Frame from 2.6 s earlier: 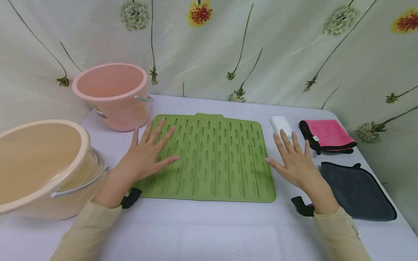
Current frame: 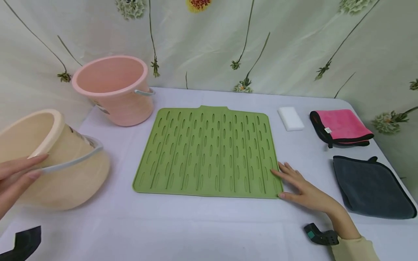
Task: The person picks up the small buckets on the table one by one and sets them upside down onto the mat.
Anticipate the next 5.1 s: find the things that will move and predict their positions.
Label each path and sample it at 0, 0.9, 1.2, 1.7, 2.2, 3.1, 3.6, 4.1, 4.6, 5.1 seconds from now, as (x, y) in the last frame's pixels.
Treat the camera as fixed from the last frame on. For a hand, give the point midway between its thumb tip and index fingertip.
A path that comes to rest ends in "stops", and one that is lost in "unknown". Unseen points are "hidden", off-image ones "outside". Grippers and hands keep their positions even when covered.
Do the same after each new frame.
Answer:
cream plastic bucket: (54, 161) (99, 149) (123, 143) (174, 142) (207, 150) (211, 165) (214, 169) (228, 170) (239, 163) (245, 157)
left hand: (36, 158) (48, 145) (70, 139) (123, 131) (156, 135) (155, 132) (163, 125) (189, 150) (207, 178) (230, 187)

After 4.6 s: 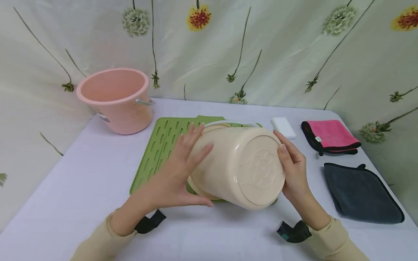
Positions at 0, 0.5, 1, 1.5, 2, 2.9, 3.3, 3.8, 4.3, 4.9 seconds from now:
cream plastic bucket: (235, 165) (242, 160) (234, 150) (239, 125) stops
left hand: (205, 177) (227, 186) (210, 152) (222, 114) (221, 113) (77, 92) (111, 100) (129, 99) (130, 99) (104, 96)
right hand: (268, 138) (271, 132) (256, 137) (253, 105) (254, 106) (258, 167) (253, 194) stops

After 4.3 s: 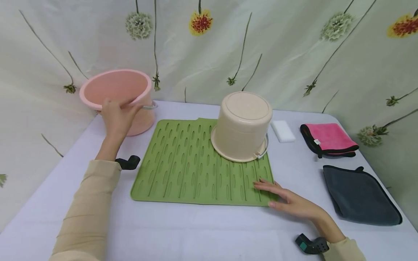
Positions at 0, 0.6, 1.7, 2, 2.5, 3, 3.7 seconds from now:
pink plastic bucket: (120, 102) (117, 102) (177, 150) (187, 161) (194, 156) (204, 151) (182, 145)
left hand: (132, 101) (107, 98) (114, 134) (125, 140) (133, 128) (179, 184) (146, 156)
right hand: (254, 194) (254, 194) (228, 160) (225, 168) (228, 165) (242, 150) (208, 155)

